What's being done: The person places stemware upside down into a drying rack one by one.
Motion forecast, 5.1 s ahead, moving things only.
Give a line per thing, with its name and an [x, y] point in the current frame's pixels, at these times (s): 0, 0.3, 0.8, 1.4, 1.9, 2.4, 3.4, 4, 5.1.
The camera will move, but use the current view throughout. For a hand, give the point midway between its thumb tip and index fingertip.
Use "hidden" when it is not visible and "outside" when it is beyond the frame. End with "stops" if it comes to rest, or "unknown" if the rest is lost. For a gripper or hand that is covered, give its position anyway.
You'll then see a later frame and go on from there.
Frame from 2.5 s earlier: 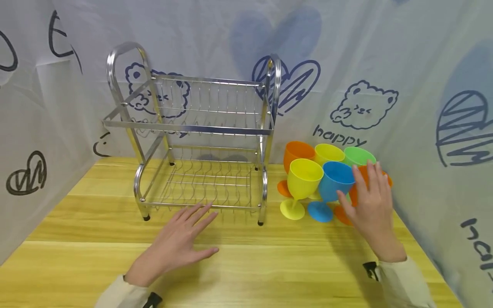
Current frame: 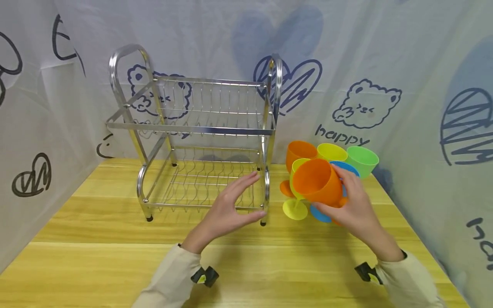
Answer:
orange plastic goblet: [320, 185] [301, 188] [276, 204] [268, 205] [265, 184] [268, 184] [276, 185] [301, 170] [312, 114]
left hand: [260, 192] [262, 191] [265, 198] [261, 201] [238, 178] [236, 175] [241, 177] [164, 127] [133, 108]
right hand: [317, 184] [296, 190] [269, 204] [263, 203] [279, 207] [278, 187] [281, 181] [302, 167] [308, 111]

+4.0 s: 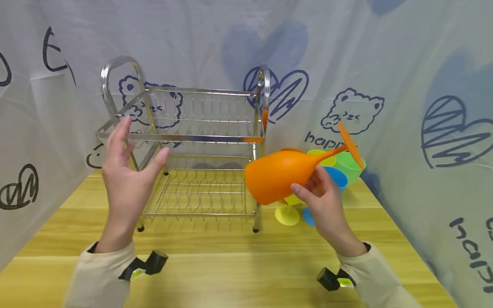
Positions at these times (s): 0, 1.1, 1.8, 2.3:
orange plastic goblet: [287, 174] [291, 120] [241, 88] [198, 65]
left hand: [155, 135] [124, 117] stops
right hand: [291, 172] [293, 117] [242, 86] [203, 63]

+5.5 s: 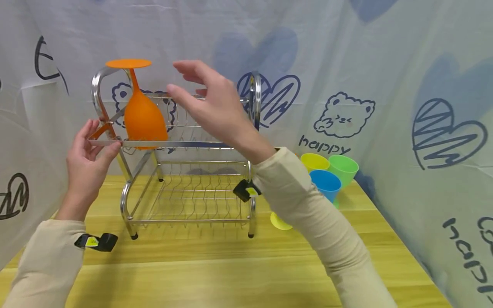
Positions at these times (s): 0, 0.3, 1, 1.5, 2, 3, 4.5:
blue plastic goblet: [325, 186] [325, 186] [325, 186] [325, 186] [321, 193] [319, 194] [252, 223]
left hand: [112, 132] [109, 143] [156, 184] [186, 202] [190, 205] [196, 201] [241, 216]
right hand: [175, 83] [237, 92] [316, 148] [326, 171] [321, 185] [318, 187] [252, 220]

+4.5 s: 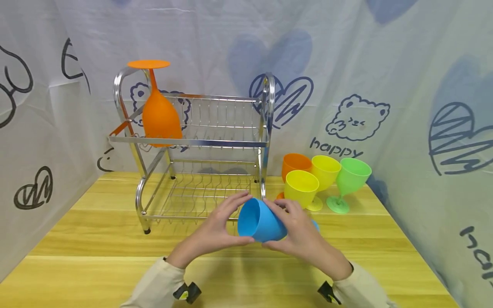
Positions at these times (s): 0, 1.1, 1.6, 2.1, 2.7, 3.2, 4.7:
blue plastic goblet: [263, 221] [261, 203] [267, 201] [275, 200] [270, 195] [287, 171] [256, 94]
left hand: [251, 215] [235, 201] [238, 199] [246, 198] [241, 194] [180, 153] [137, 120]
right hand: [261, 219] [273, 215] [279, 202] [281, 198] [276, 192] [290, 170] [261, 95]

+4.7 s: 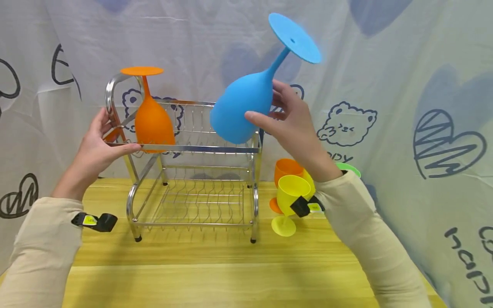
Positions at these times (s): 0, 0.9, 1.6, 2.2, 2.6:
blue plastic goblet: [248, 100] [206, 98] [191, 118] stops
right hand: [253, 102] [211, 97] [193, 114] [191, 122] [194, 105]

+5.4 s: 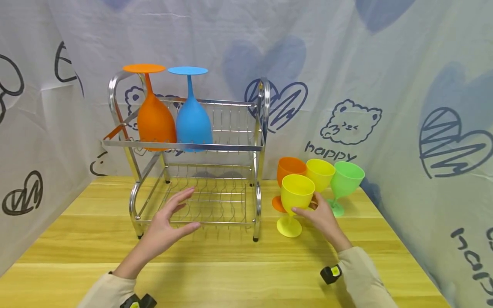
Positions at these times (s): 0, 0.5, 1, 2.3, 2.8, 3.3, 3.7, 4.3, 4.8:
yellow plastic goblet: [297, 198] [294, 201] [284, 205] [269, 222] [269, 215] [262, 199] [264, 195] [264, 194] [281, 185]
left hand: [199, 204] [207, 200] [229, 198] [261, 218] [252, 212] [237, 197] [236, 195] [236, 193] [215, 182]
right hand: [296, 196] [295, 200] [285, 207] [270, 220] [273, 215] [281, 219] [279, 195] [268, 191] [284, 184]

